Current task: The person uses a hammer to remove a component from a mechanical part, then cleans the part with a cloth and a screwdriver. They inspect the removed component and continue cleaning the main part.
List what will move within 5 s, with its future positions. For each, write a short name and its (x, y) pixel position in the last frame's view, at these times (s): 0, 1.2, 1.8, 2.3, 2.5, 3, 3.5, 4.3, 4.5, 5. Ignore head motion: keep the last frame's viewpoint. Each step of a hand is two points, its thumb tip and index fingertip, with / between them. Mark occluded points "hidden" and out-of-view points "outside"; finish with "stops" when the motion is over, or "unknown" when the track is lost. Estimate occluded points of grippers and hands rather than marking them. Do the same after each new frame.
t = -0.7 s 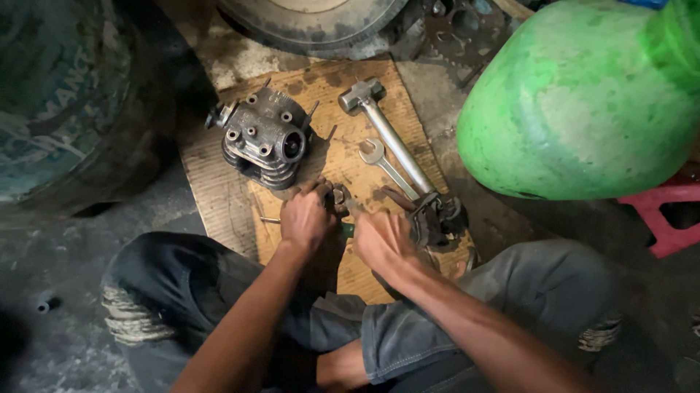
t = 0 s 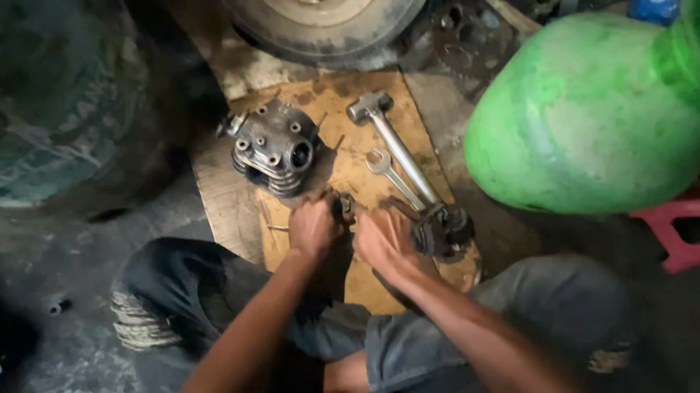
flat steel scraper blade: (361, 215) (370, 215) (359, 208) (357, 200) (358, 194) (359, 196) (358, 194) (346, 183) (349, 193) (367, 220)
left hand: (337, 215)/(333, 185) (345, 223)/(340, 203) (341, 217)/(335, 199) (344, 216)/(330, 192) (346, 218)/(332, 193) (346, 219)/(334, 197) (346, 215)/(333, 193) (344, 216)/(333, 197) (340, 218)/(332, 199) (351, 219)/(338, 197)
right hand: (363, 222)/(360, 215) (381, 236)/(366, 215) (373, 222)/(351, 199) (376, 213)/(357, 203) (376, 208)/(358, 199) (377, 211)/(359, 200) (374, 208)/(353, 197) (373, 198)/(355, 192) (378, 206)/(357, 197) (383, 212)/(361, 199)

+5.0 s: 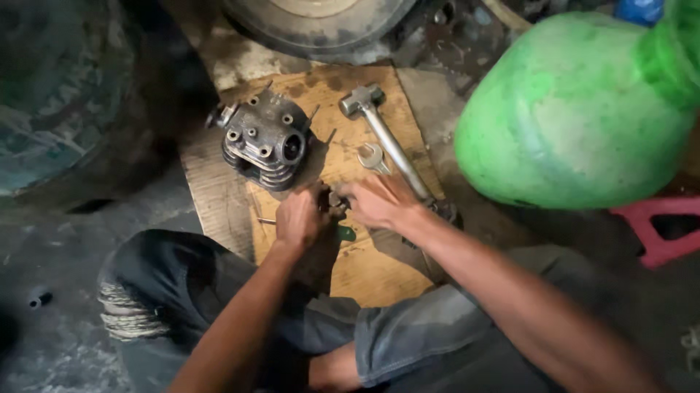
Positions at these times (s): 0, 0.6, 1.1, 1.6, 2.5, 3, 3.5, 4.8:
round metal cap with hex head: (335, 200) (345, 188) (337, 196) (344, 185) (332, 180) (322, 185) (337, 196) (330, 194)
flat steel scraper blade: (358, 211) (382, 245) (382, 245) (382, 245) (382, 245) (382, 245) (382, 245) hidden
dark cleaning cloth: (440, 218) (424, 233) (342, 179) (372, 175) (389, 222) (434, 229) stops
small brown sandpaper strip: (389, 192) (389, 192) (389, 192) (389, 192) (389, 192) (389, 192) (387, 193) (340, 198)
left hand: (342, 212)/(328, 191) (351, 202)/(341, 168) (342, 208)/(342, 196) (353, 197)/(346, 182) (339, 194)/(330, 169) (325, 189)/(332, 171) (325, 181)/(354, 177) (315, 178)/(340, 176)
right hand: (374, 205)/(352, 193) (417, 225)/(412, 200) (357, 192)/(350, 176) (361, 175)/(361, 164) (391, 203)/(382, 198) (392, 196)/(396, 178) (374, 188)/(381, 173) (347, 190)/(350, 189)

